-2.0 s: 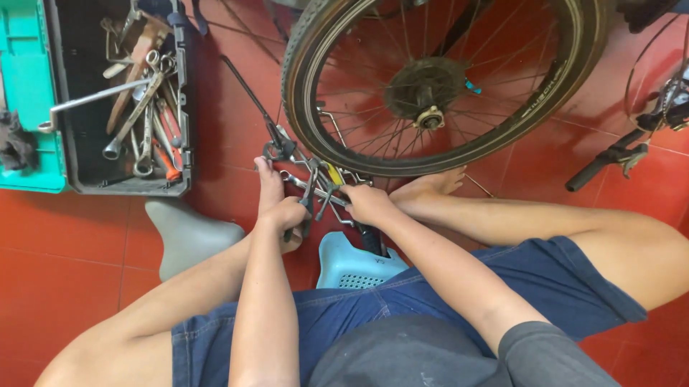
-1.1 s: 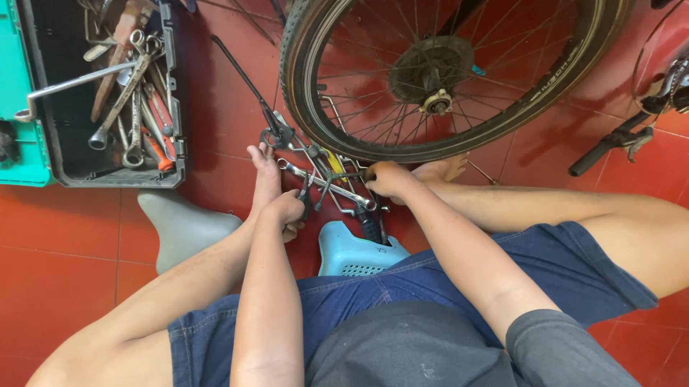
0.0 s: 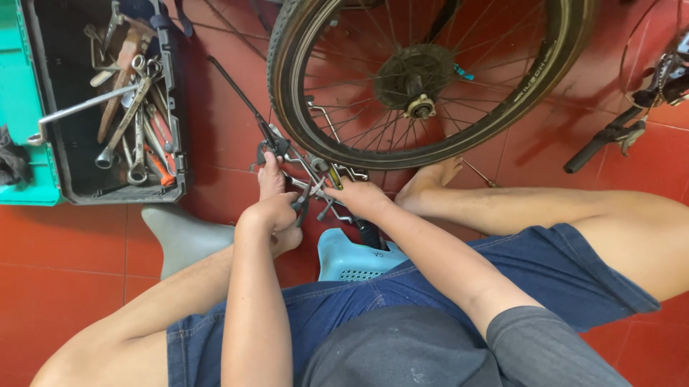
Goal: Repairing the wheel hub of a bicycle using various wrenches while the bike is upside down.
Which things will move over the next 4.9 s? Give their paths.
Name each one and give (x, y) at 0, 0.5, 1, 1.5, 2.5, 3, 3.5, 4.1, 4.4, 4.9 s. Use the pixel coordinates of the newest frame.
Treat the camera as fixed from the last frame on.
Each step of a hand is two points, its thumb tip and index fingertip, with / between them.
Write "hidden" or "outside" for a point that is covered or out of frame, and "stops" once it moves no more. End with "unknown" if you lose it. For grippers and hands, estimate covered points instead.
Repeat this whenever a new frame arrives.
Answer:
dark-handled pliers: (304, 199) (357, 153) (395, 148) (409, 134) (404, 141) (400, 144) (399, 122) stops
short steel wrench: hidden (398, 186) (474, 154) (477, 146) (450, 137) (437, 139) (438, 132) (442, 131) (445, 130) (366, 200)
left hand: (286, 231)/(304, 197) (346, 186)/(356, 144) (384, 176)/(390, 144) (401, 161)/(425, 139) (389, 156)/(404, 145) (381, 155)/(396, 157) (379, 139)/(389, 129) (379, 141)/(385, 133) (372, 134)/(381, 131) (377, 130)/(380, 133)
right hand: (352, 197)/(327, 191) (408, 209)/(412, 195) (474, 164)/(472, 164) (480, 155)/(475, 155) (431, 134)/(427, 132) (422, 132)/(418, 136) (425, 132)/(421, 130) (427, 133)/(423, 131) (431, 130)/(425, 134) (370, 204)/(367, 200)

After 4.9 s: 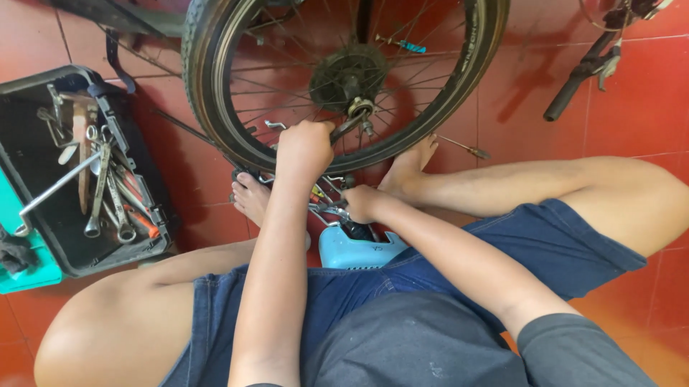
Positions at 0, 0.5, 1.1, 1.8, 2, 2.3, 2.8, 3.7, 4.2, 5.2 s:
flat open-ended wrench: hidden hidden hidden hidden hidden hidden (359, 183) (402, 135) (402, 131) (398, 129)
left hand: (326, 140)/(332, 140) (326, 137)/(334, 149) (326, 138)/(333, 149) (338, 152)/(336, 143) (337, 146)/(335, 139) stops
right hand: (346, 208)/(345, 203) (311, 208)/(314, 208) (305, 209)/(307, 206) (344, 194)/(330, 187) (317, 188)/(315, 191) (312, 199)/(313, 199) (373, 190)/(385, 188) (418, 147)/(402, 131) (415, 137)/(404, 124) (401, 135)/(401, 126)

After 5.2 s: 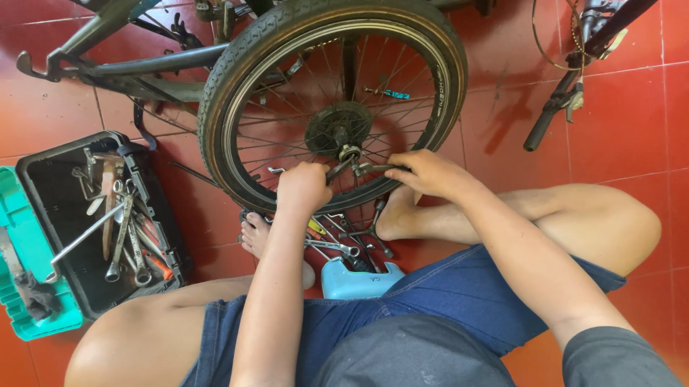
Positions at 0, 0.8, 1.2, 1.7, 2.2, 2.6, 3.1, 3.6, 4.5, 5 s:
flat open-ended wrench: (384, 168) (384, 156) (378, 152) (385, 161) (386, 164) (369, 185) (350, 187) (350, 187) (351, 193) (357, 192)
right hand: (387, 173)/(387, 164) (397, 157)/(394, 147) (385, 156)/(386, 139) (388, 167)/(386, 157) (390, 172)/(386, 163) (364, 193)/(366, 180) (334, 184)/(333, 198) (330, 187)/(336, 200) (332, 195)/(334, 192) (343, 197)/(341, 204)

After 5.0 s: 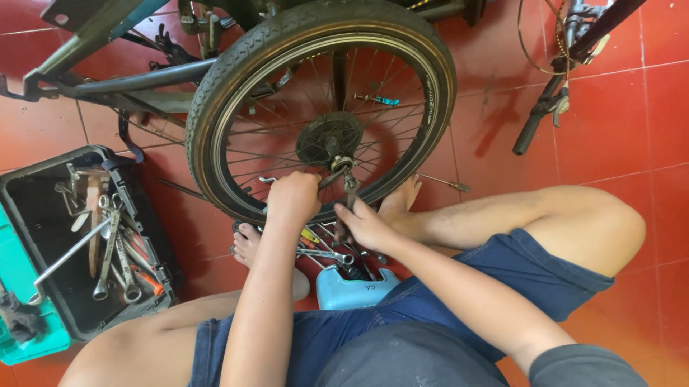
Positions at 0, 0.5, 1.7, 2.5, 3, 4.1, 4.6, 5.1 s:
flat open-ended wrench: (349, 202) (348, 200) (372, 163) (370, 174) (370, 173) (391, 163) (381, 166) (370, 160)
right hand: (335, 207)/(333, 215) (331, 203)/(337, 203) (379, 166)/(386, 164) (342, 172)/(351, 187) (339, 172)/(356, 189) (397, 162)/(401, 154) (386, 168)/(387, 159) (373, 155)/(376, 149)

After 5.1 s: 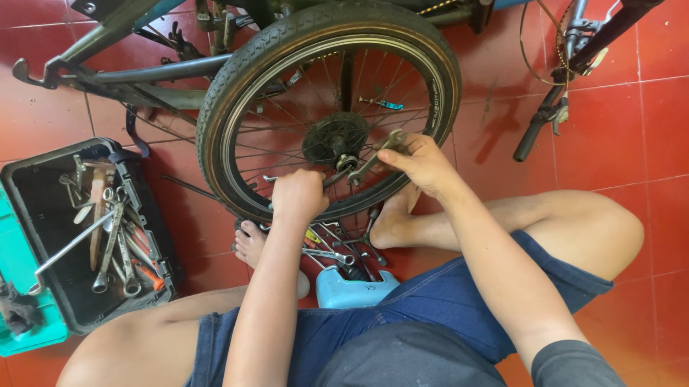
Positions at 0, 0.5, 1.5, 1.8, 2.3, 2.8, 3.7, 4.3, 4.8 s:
dark-handled pliers: (335, 178) (335, 179) (348, 228) (324, 325) hidden hidden (351, 263) (352, 254) (358, 256)
flat open-ended wrench: (376, 159) (382, 171) (396, 181) (435, 183) (424, 181) (418, 189) (412, 194) (409, 179) (418, 194)
bicycle wheel with tyre: (335, 139) (335, 139) (344, 169) (393, 177) (379, 175) (366, 203) (371, 213) stops
left hand: (326, 192)/(321, 188) (327, 193)/(323, 190) (350, 267)/(347, 259) (334, 358)/(333, 346) (365, 226)/(363, 209) (360, 254)/(361, 258) (369, 265)/(371, 268) (370, 257)/(372, 258) (378, 256)/(374, 257)
right hand: (379, 155)/(382, 149) (369, 167)/(379, 159) (384, 197)/(389, 199) (424, 194)/(427, 199) (409, 196)/(417, 193) (401, 201)/(411, 205) (396, 205)/(401, 207) (400, 200)/(393, 198) (385, 206)/(386, 194)

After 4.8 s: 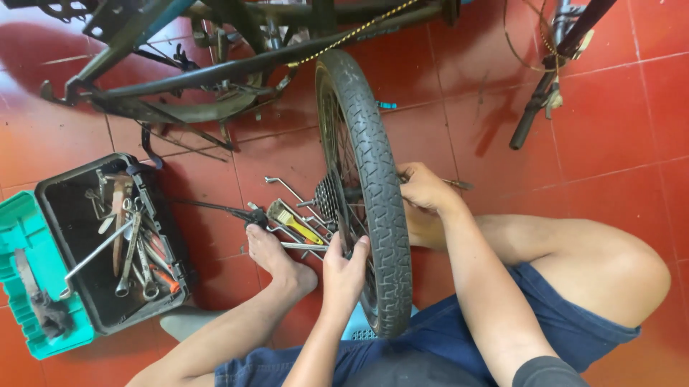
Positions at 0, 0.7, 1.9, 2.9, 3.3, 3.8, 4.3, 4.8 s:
flat open-ended wrench: (404, 178) (442, 172) (295, 259) (318, 240) (327, 229) (323, 230) (319, 229) (319, 234)
bicycle wheel with tyre: (363, 196) (356, 194) (372, 177) stops
left hand: (364, 237)/(361, 239) (357, 243)/(353, 245) (267, 231)/(274, 226) (323, 225)/(329, 217) (323, 215)/(328, 208) (318, 213)/(327, 214) (316, 207)/(330, 213) (316, 206)/(317, 201)
right hand: (372, 192)/(373, 181) (425, 168)/(421, 176) (281, 264)/(289, 279) (313, 275)/(311, 261) (329, 280)/(320, 253) (329, 274)/(318, 246) (333, 284)/(322, 256) (344, 294)/(338, 282)

